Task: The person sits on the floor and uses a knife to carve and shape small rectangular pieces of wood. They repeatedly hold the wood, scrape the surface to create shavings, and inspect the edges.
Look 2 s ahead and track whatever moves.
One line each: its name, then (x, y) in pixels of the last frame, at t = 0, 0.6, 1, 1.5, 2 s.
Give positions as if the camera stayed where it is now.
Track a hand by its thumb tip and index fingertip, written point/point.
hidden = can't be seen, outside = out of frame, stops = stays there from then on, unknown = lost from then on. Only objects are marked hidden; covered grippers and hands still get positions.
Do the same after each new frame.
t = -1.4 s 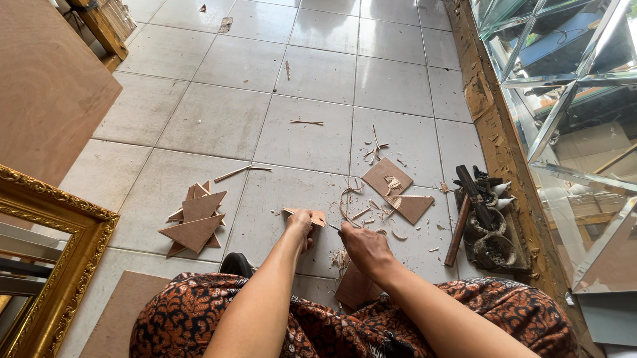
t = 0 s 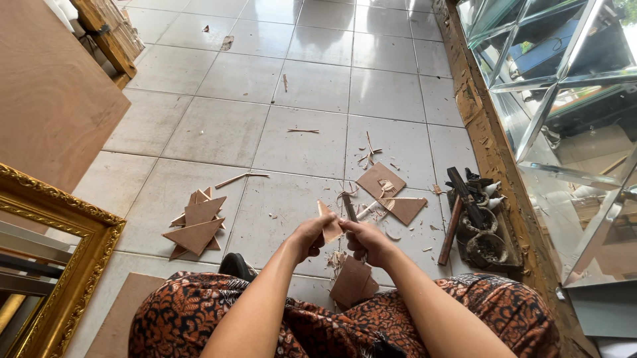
small triangular wood piece: (329, 224) (306, 220) stops
carving knife: (351, 214) (338, 228) (339, 235) stops
left hand: (336, 216)/(330, 230) (303, 216)/(308, 228) (308, 214)/(315, 226) stops
right hand: (340, 222)/(343, 230) (338, 233)/(344, 249) (341, 238)/(349, 249) stops

